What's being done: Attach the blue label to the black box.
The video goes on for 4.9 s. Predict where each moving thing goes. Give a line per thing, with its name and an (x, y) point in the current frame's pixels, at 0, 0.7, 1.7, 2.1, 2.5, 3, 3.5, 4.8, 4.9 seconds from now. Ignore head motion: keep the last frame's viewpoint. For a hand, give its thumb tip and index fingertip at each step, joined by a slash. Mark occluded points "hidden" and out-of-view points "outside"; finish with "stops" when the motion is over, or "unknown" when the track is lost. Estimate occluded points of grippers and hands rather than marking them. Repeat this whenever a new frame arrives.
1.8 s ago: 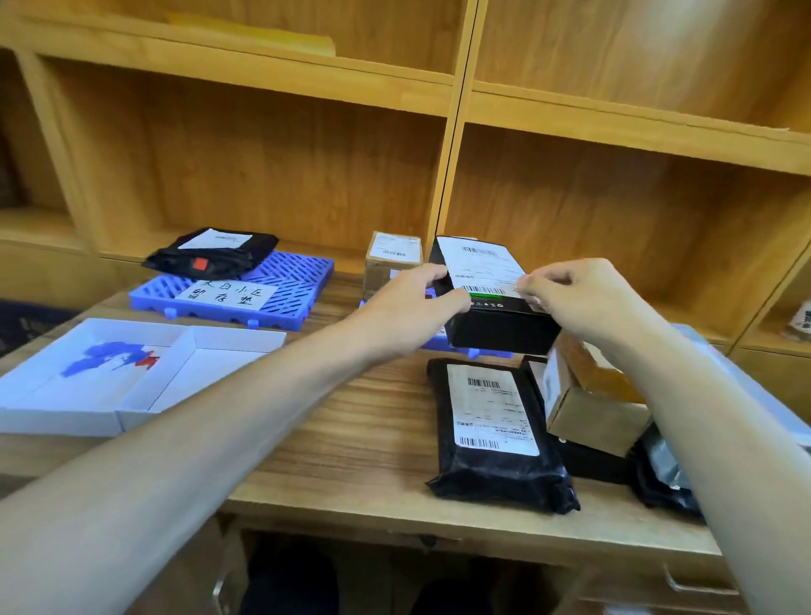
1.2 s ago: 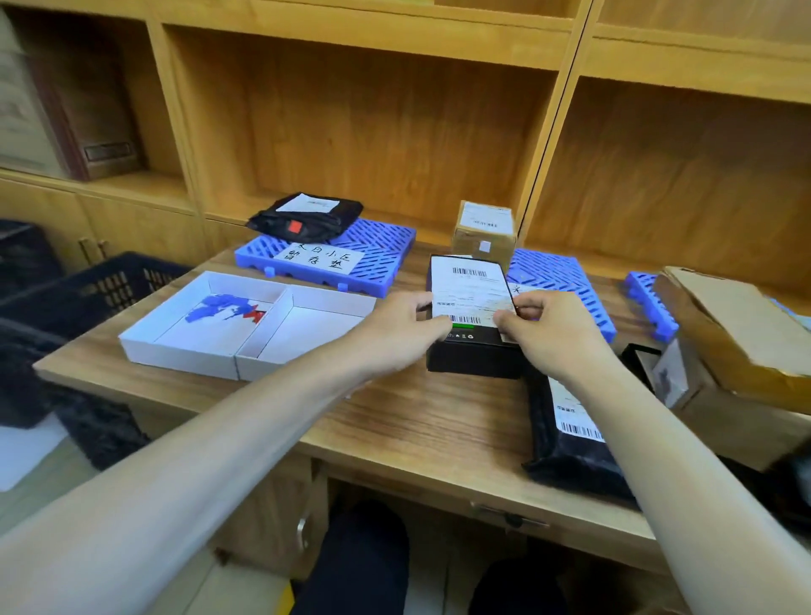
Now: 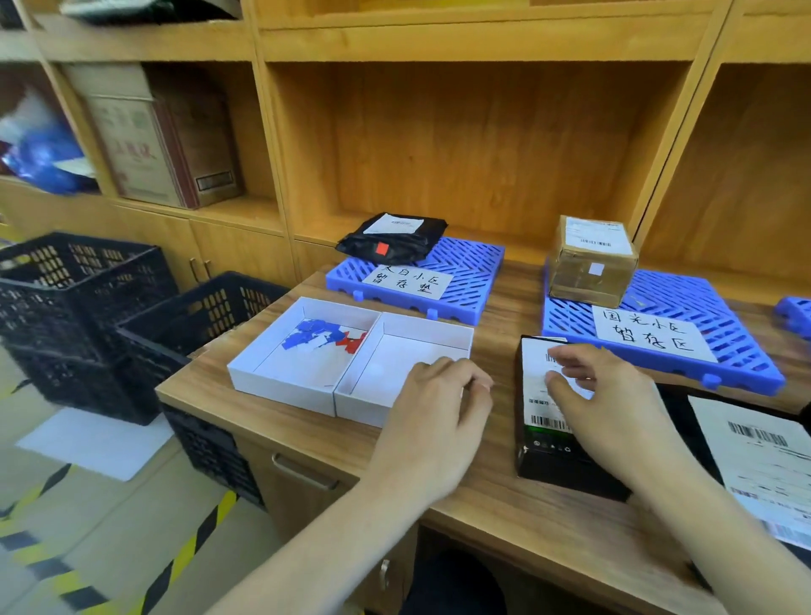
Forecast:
small blue label: hidden hidden hidden hidden (322, 322) (342, 319) (374, 330) (405, 319) (405, 321)
left hand: (477, 376)/(490, 384) (301, 345)/(323, 346) (275, 360)/(291, 354) (275, 359)/(291, 355) (279, 355)/(296, 354) (316, 348)/(331, 346) (362, 331)/(370, 330) (400, 330)/(406, 329) (397, 332)/(403, 331)
right hand: (545, 372)/(543, 352) (390, 337)/(385, 331) (314, 334)/(311, 332) (314, 340)/(316, 338) (314, 318)/(319, 319) (353, 318)/(348, 311) (383, 329)/(377, 321) (408, 325)/(410, 319) (408, 325)/(410, 319)

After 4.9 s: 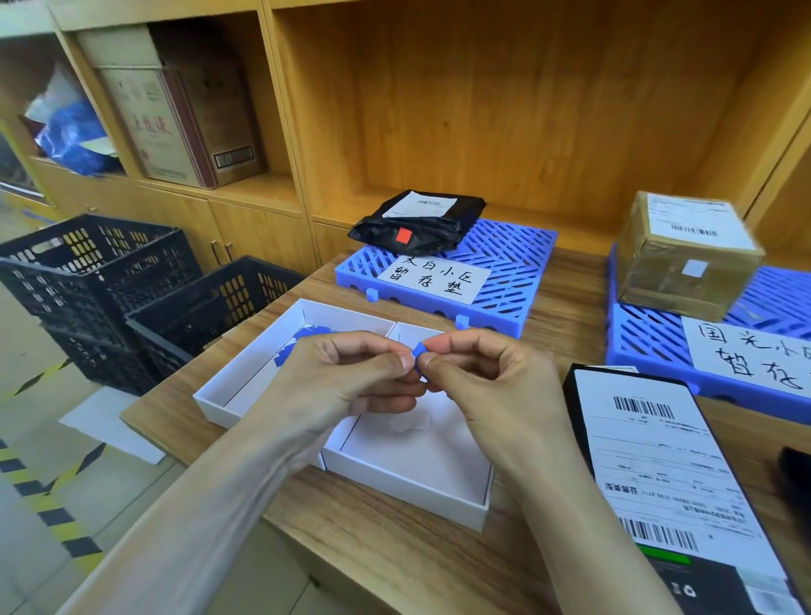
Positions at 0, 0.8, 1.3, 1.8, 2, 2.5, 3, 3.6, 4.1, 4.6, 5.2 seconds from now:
small blue label: (419, 353) (412, 360) (419, 355) (418, 357) (414, 349) (421, 353) hidden hidden (426, 345) (493, 374) (727, 514)
left hand: (409, 366)/(416, 367) (403, 373)/(408, 376) (408, 365)/(416, 366) (403, 364)/(415, 367) (402, 359)/(417, 363) (406, 360)/(421, 365) (411, 384)/(415, 380) (436, 378)/(432, 358) (415, 356)/(432, 357) (487, 378)/(487, 364) (717, 498)/(725, 509)
right hand: (423, 358)/(427, 351) (420, 362)/(412, 359) (427, 356)/(422, 351) (423, 361)/(428, 354) (419, 361)/(420, 363) (421, 358)/(424, 366) (456, 349)/(452, 358) (447, 355)/(443, 368) (444, 337)/(439, 343) (511, 362)/(510, 373) (776, 516)/(792, 533)

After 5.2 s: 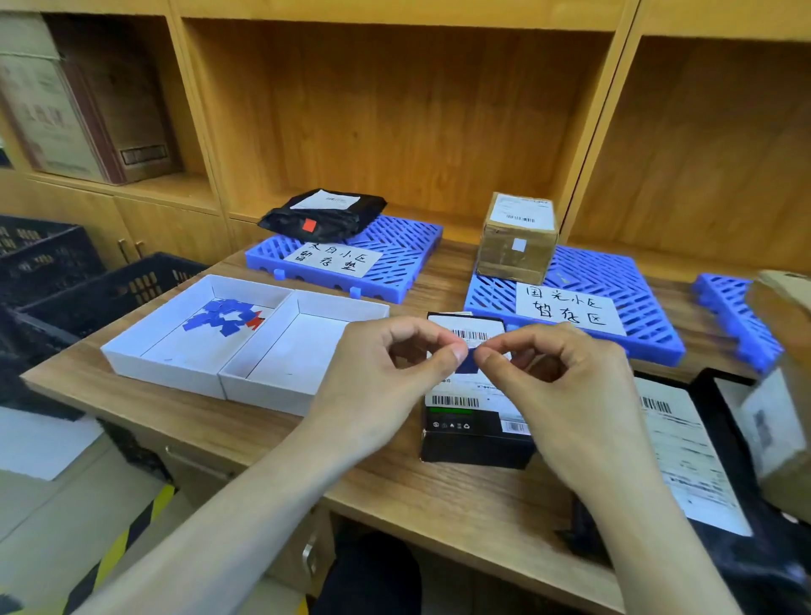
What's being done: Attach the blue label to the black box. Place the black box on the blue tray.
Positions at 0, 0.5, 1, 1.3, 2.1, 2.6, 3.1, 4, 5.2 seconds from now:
black box with shipping label: (474, 393) (474, 393) (474, 393) (474, 393) (474, 393) (474, 393) (459, 386) (583, 244) outside
small blue label: (468, 361) (491, 436) (467, 459) (463, 456) (463, 452) (463, 452) (450, 451) (602, 303) outside
left hand: (459, 350)/(460, 354) (459, 409)/(473, 400) (451, 454)/(482, 401) (449, 454)/(479, 401) (452, 452)/(472, 403) (443, 452)/(472, 402) (417, 404)/(429, 370) (546, 241)/(539, 210) outside
right hand: (477, 348)/(481, 354) (501, 434)/(505, 435) (483, 462)/(478, 463) (476, 456)/(472, 460) (485, 461)/(518, 438) (494, 463)/(513, 416) (504, 411)/(503, 399) (703, 232)/(697, 300) outside

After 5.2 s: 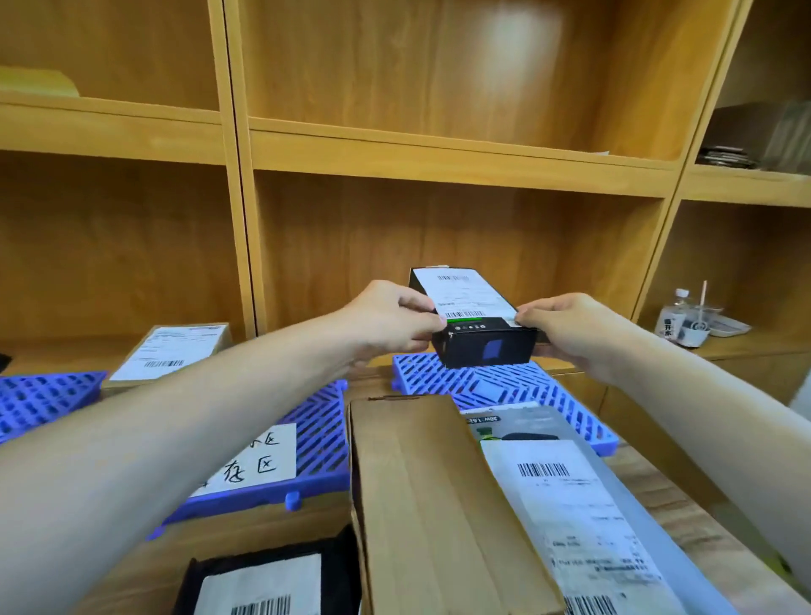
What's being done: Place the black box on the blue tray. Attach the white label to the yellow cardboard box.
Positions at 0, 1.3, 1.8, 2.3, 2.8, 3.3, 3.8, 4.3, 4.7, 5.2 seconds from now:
black box with shipping label: (471, 316) (443, 371) stops
small blue label: (492, 350) (457, 397) hidden hidden hidden hidden hidden hidden (446, 413) (446, 413)
flat yellow cardboard box: (437, 507) (437, 507) (437, 507) (437, 507) (435, 513) (295, 540) outside outside outside outside
left hand: (440, 326)/(439, 319) (406, 365)/(413, 373) (354, 333)/(373, 350) (315, 402)/(329, 407) (346, 537)/(368, 552) (117, 597)/(156, 598) outside outside outside outside
right hand: (518, 318)/(508, 332) (484, 372)/(485, 374) (525, 334)/(514, 340) (501, 425)/(498, 435) (488, 489)/(511, 497) (347, 516)/(358, 534) outside outside outside outside

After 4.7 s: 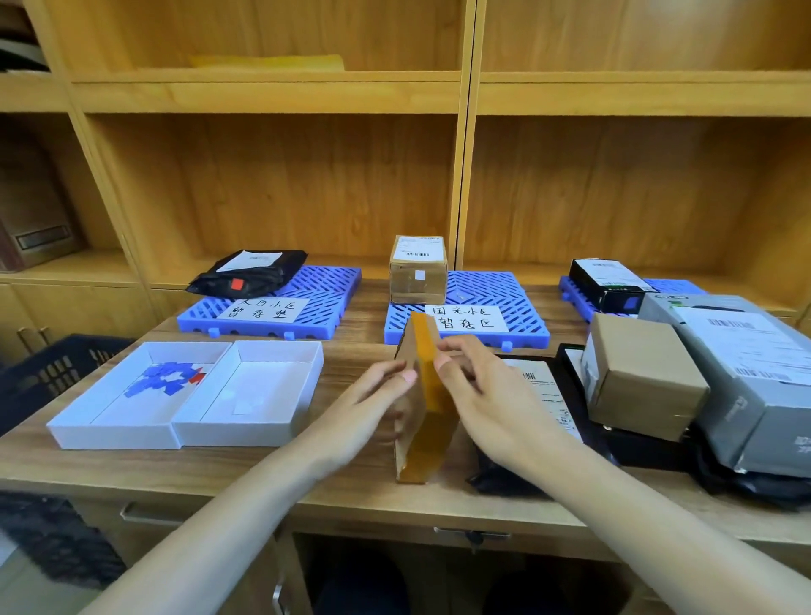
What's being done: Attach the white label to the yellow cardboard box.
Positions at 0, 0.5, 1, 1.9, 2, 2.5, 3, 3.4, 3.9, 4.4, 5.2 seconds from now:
flat yellow cardboard box: (424, 398) (388, 393) (394, 403) (392, 394) stops
small white label: hidden hidden hidden hidden hidden hidden hidden hidden hidden (145, 376) (239, 379)
left hand: (411, 370)/(416, 358) (361, 385)/(380, 346) (354, 407)/(373, 380) (300, 374)/(321, 358) (274, 371)/(294, 355) (99, 357)/(126, 338) (74, 392)/(100, 370) (83, 398)/(107, 378) (82, 396)/(109, 378) (142, 385)/(147, 385) (229, 378)/(235, 379)
right hand: (436, 353)/(431, 337) (430, 401)/(428, 384) (418, 416)/(421, 437) (377, 374)/(373, 350) (354, 371)/(347, 352) (198, 345)/(190, 334) (144, 414)/(146, 406) (152, 418)/(148, 420) (133, 416)/(136, 415) (148, 380)/(154, 375) (242, 373)/(243, 373)

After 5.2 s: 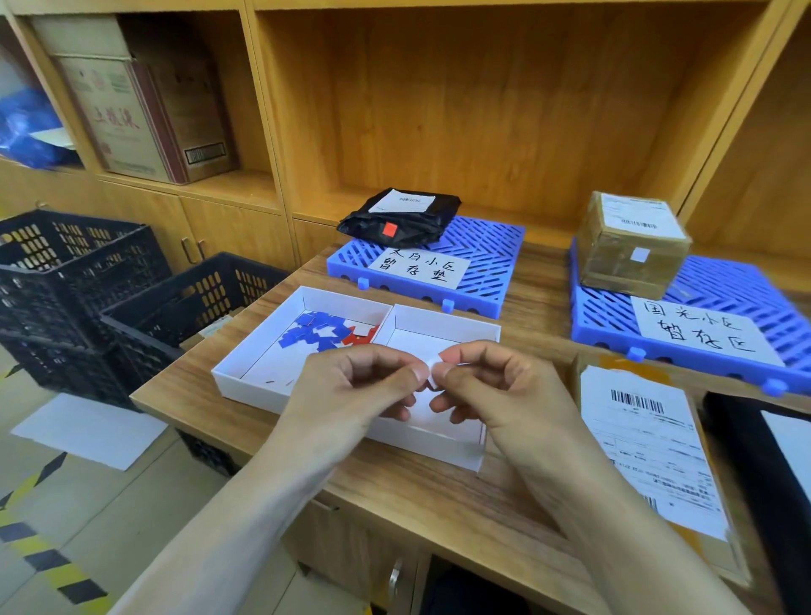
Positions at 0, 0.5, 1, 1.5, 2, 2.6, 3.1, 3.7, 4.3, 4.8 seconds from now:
small white label: (431, 377) (437, 376) (437, 370) (444, 372) (449, 373) (452, 376) (484, 381) (494, 390) (584, 424) (696, 499)
left hand: (417, 371)/(424, 374) (423, 376)/(433, 378) (435, 379)/(437, 385) (427, 377)/(444, 380) (432, 375)/(448, 379) (430, 374)/(437, 376) (435, 389)/(435, 385) (481, 376)/(499, 401) (570, 434)/(575, 439) (619, 475)/(649, 457)
right hand: (438, 370)/(438, 370) (444, 371)/(444, 372) (445, 373)/(438, 374) (449, 381)/(438, 364) (459, 370)/(462, 373) (473, 372)/(471, 382) (502, 376)/(501, 382) (502, 396)/(500, 401) (604, 421)/(611, 424) (722, 508)/(730, 517)

